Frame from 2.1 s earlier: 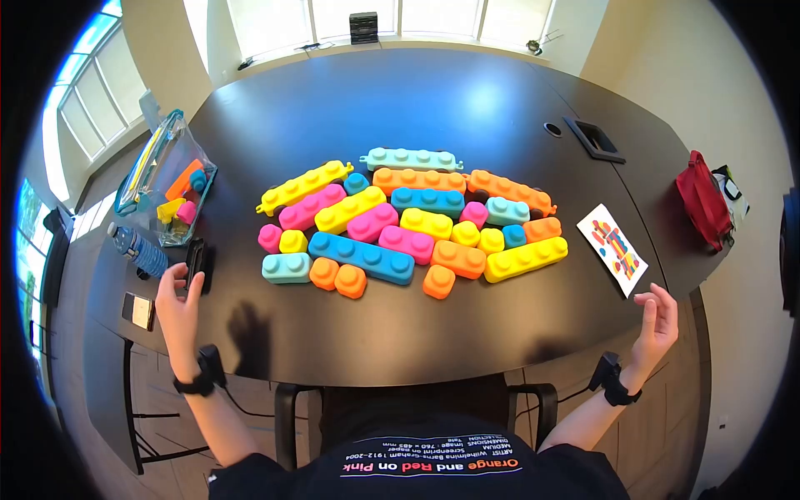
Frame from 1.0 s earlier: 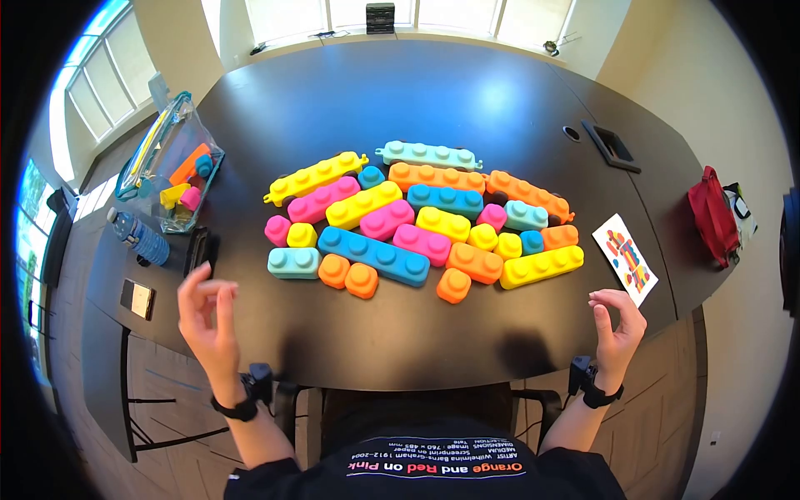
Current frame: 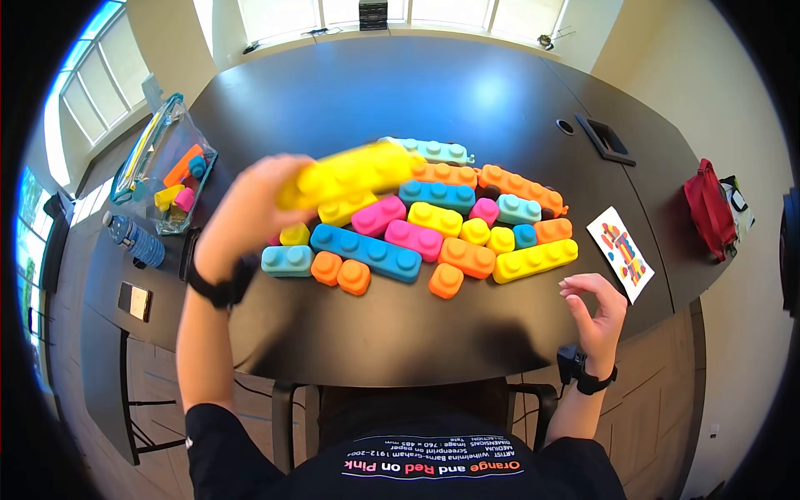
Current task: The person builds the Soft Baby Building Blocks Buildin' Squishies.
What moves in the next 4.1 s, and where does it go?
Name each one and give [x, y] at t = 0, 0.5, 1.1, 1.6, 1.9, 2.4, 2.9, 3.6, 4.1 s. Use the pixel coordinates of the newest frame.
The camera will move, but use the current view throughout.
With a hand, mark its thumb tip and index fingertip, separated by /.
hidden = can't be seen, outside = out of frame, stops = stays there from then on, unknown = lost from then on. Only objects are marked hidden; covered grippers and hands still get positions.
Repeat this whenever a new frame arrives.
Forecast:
yellow wheeled base block: [348, 176] [438, 310] [435, 300] stops
pink one-stud block: [272, 239] [272, 239] [272, 239] [272, 239] [272, 239] [265, 220] [378, 293] [385, 295] [384, 297]
left hand: [303, 207]/[309, 158] [403, 326]/[416, 290] [405, 315]/[411, 282] [390, 319]/[394, 281] [305, 245]/[303, 220] [267, 228]/[263, 202] [372, 312]/[387, 273] [389, 309]/[394, 278] [388, 310]/[390, 275]
right hand: [566, 291]/[569, 278] [484, 320]/[482, 298] [484, 304]/[482, 285] [483, 303]/[481, 284] [485, 302]/[478, 283] stops

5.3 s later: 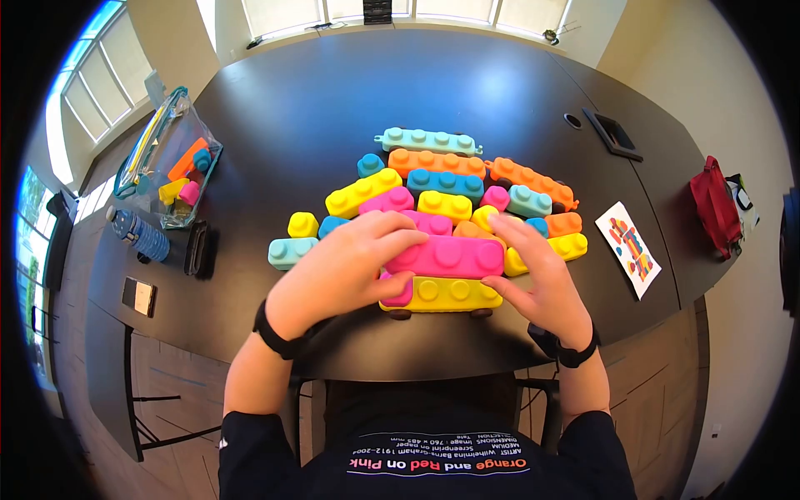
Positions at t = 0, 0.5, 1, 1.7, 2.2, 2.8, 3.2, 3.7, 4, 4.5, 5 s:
yellow wheeled base block: [441, 296] [441, 308] [439, 310] [440, 312] [439, 312] [436, 312] [439, 313] [441, 312] [445, 313] stops
pink three-stud block: [444, 256] [465, 284] [458, 290] [457, 293] [456, 292] [454, 292] [456, 292] stops
yellow one-stud block: [302, 225] [302, 225] [302, 225] [302, 225] [302, 225] [304, 220] [418, 282] [422, 286] stops
left hand: [401, 271]/[423, 233] [390, 305]/[396, 268] [388, 303]/[393, 270] [384, 307]/[386, 272] [384, 305]/[386, 272] [297, 217]/[298, 200] [412, 293]/[416, 264] [425, 295]/[419, 270] [432, 301]/[425, 268] stops
right hand: [485, 272]/[489, 221] [501, 297]/[498, 264] [477, 302]/[470, 270] [490, 306]/[490, 269] [492, 305]/[490, 269] [490, 304]/[486, 269] [486, 305]/[483, 266] [485, 305]/[483, 267] [484, 305]/[481, 268] [483, 305]/[481, 270] [524, 216]/[524, 190]

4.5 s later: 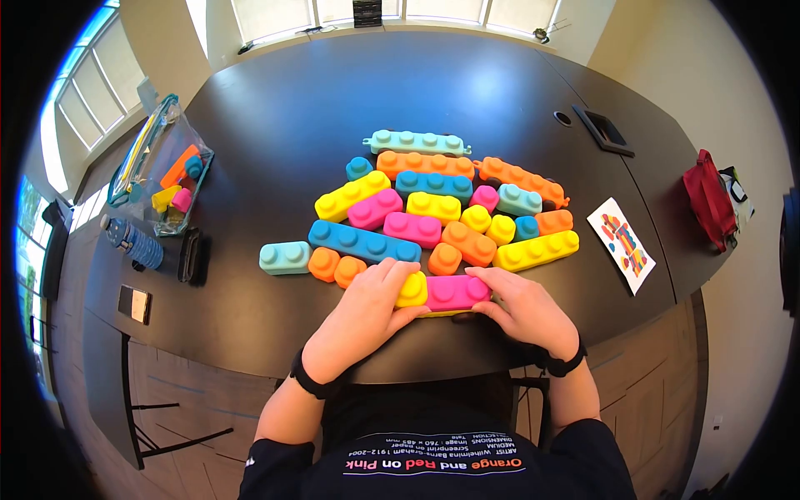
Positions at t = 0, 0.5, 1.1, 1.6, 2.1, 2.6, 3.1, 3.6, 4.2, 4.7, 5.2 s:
yellow wheeled base block: [438, 314] [439, 315] [422, 314] [422, 314] [431, 313] [428, 315] [428, 316] [427, 316] [421, 315] [415, 314] [431, 315]
pink three-stud block: [450, 292] [450, 294] [448, 293] [448, 293] [449, 298] [444, 309] [442, 310] [442, 310] [438, 308] [433, 309] [430, 310]
yellow one-stud block: [412, 289] [412, 289] [408, 290] [408, 290] [408, 288] [407, 289] [408, 289] [408, 291] [406, 290] [402, 292] [399, 299]
light blue two-stud block: [285, 257] [285, 257] [288, 255] [331, 233] [472, 262] [462, 284] [462, 287] [462, 288] [462, 288] [456, 287] [468, 287]
orange one-stud block: [324, 264] [324, 264] [324, 264] [324, 264] [324, 264] [324, 264] [324, 264] [324, 264] [323, 263] [334, 253] [437, 281]
left hand: [424, 307]/[416, 266] [424, 308]/[415, 265] [296, 269]/[296, 223] [316, 259]/[311, 213] [411, 306]/[411, 246] [407, 310]/[402, 269] [407, 311]/[399, 271] [405, 312]/[397, 272] [319, 276]/[324, 245] [332, 267]/[324, 235] [438, 304]/[444, 257]
right hand: [474, 305]/[470, 270] [513, 214]/[513, 189] [468, 224]/[466, 200] [483, 261]/[476, 216] [493, 280]/[496, 242] [477, 298]/[476, 266] [471, 302]/[474, 267] [471, 300]/[478, 262] [471, 301]/[476, 262] [467, 302]/[472, 262] [460, 304]/[463, 262]

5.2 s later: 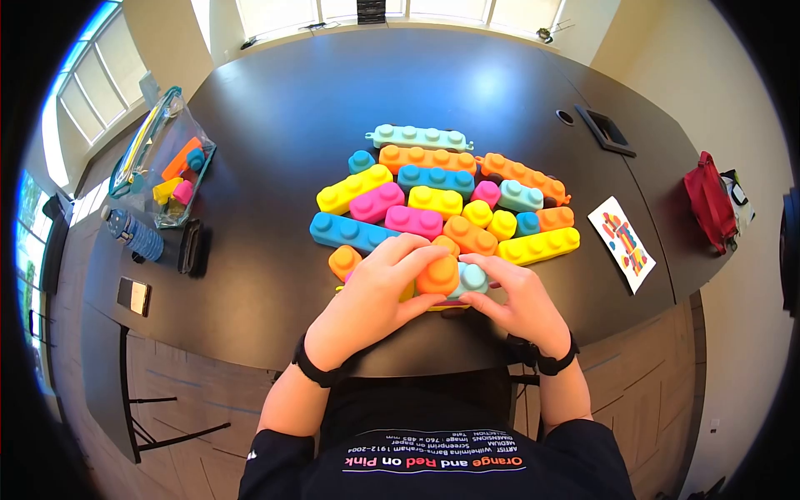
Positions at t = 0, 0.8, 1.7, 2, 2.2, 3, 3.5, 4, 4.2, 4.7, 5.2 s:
yellow wheeled base block: [431, 309] [406, 309] [417, 309] [414, 310] [419, 310] [416, 317] [277, 199] [298, 204] [300, 207] [308, 205] [300, 210]
pink one-stud block: [364, 287] [359, 288] [366, 289] [370, 289] [375, 297] hidden hidden hidden hidden [264, 209] [258, 216]
pink three-stud block: [431, 303] [426, 304] [431, 304] [429, 305] [432, 307] [428, 314] [278, 181] [302, 190] [304, 192] stops
yellow one-stud block: [408, 291] [408, 291] [395, 282] [396, 282] [398, 286] [385, 290] [230, 187] [266, 189] stops
light blue two-stud block: [469, 280] [467, 281] [449, 297] [445, 299] [446, 301] [438, 307] [278, 158] [306, 174] [309, 176] stops
orange one-stud block: [438, 274] [436, 275] [437, 275] [438, 276] [441, 276] [428, 281] [244, 149] [285, 160] stops
orange one-stud block: [345, 262] [341, 260] [486, 271] [479, 273] [480, 272] [469, 278] [272, 124] [310, 144] stops
left hand: [439, 296]/[445, 248] [337, 264]/[336, 246] [395, 309]/[392, 249] [384, 301]/[390, 259] [396, 308]/[398, 262] [389, 314]/[387, 274] [256, 208]/[241, 176] [283, 211]/[262, 183] [283, 216]/[266, 185] [287, 212]/[272, 171] [340, 282]/[326, 251]
right hand: [461, 297]/[464, 255] [460, 297]/[464, 256] [483, 286]/[494, 242] [471, 296]/[483, 251] [474, 293]/[486, 252] [473, 307]/[491, 227] [480, 302]/[485, 247] [476, 298]/[474, 263] [477, 299]/[473, 267] [486, 302]/[483, 268] [465, 134]/[462, 116]

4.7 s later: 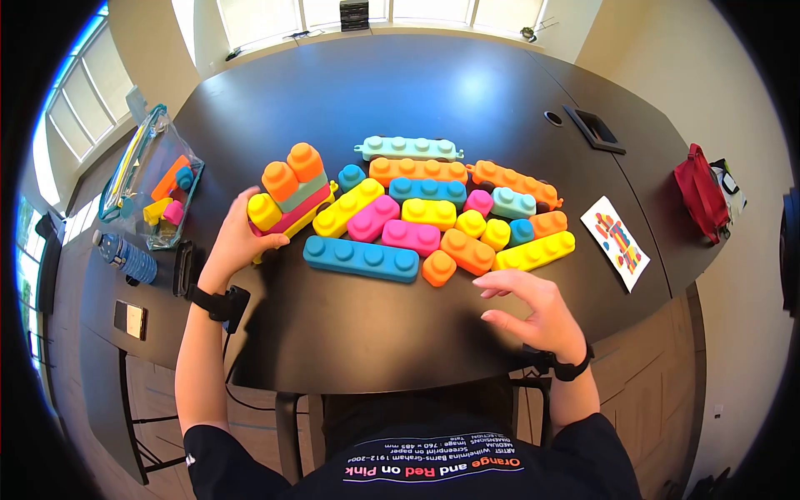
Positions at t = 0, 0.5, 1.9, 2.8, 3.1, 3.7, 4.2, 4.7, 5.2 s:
light blue wheeled base block: [409, 149] [409, 149] [430, 315] [436, 308] [438, 308] [437, 306] [434, 308] [435, 324] [431, 321]
orange four-stud block: [418, 171] [418, 171] [418, 171] [418, 171] [418, 171] [415, 166] [428, 266] [437, 304] [430, 299]
left hand: [280, 231]/[262, 190] [338, 303]/[322, 274] [401, 338]/[397, 292] [391, 329]/[397, 292] [392, 330]/[397, 293] [393, 332]/[398, 293] [386, 290]/[346, 222] [379, 311]/[384, 291] [374, 307]/[377, 289]
right hand: [484, 315]/[480, 282] [455, 144]/[452, 126] [463, 329]/[444, 293] [480, 312]/[480, 295] [487, 236]/[491, 216] [455, 163]/[459, 155] [498, 264]/[497, 240] [494, 306]/[493, 283] [486, 299]/[484, 277]

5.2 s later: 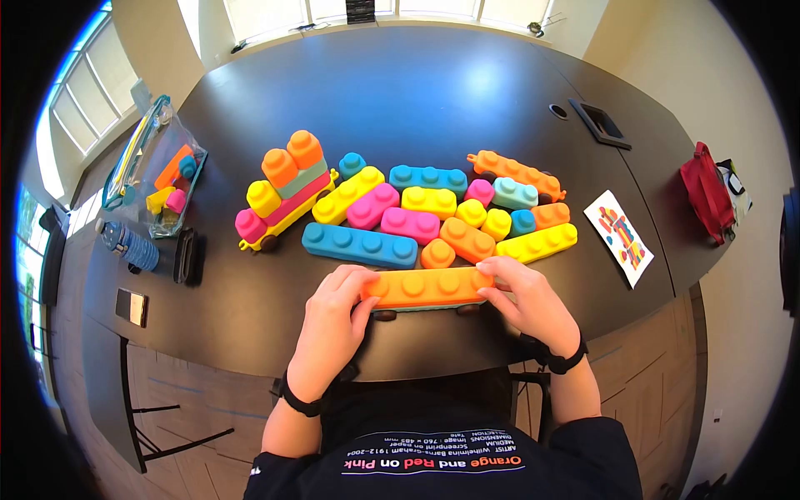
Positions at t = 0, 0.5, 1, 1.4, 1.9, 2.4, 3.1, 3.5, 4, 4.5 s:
teal one-stud block: [351, 164] [351, 164] [351, 164] [360, 176] [376, 197] [374, 285] stops
left hand: [371, 294]/[374, 275] [371, 293]/[371, 272] [362, 226]/[359, 205] [363, 160]/[363, 157] [366, 195]/[382, 175] [370, 294]/[382, 265] [388, 309]/[388, 266] [383, 307]/[390, 266] [354, 252]/[353, 222] [328, 208]/[315, 198]

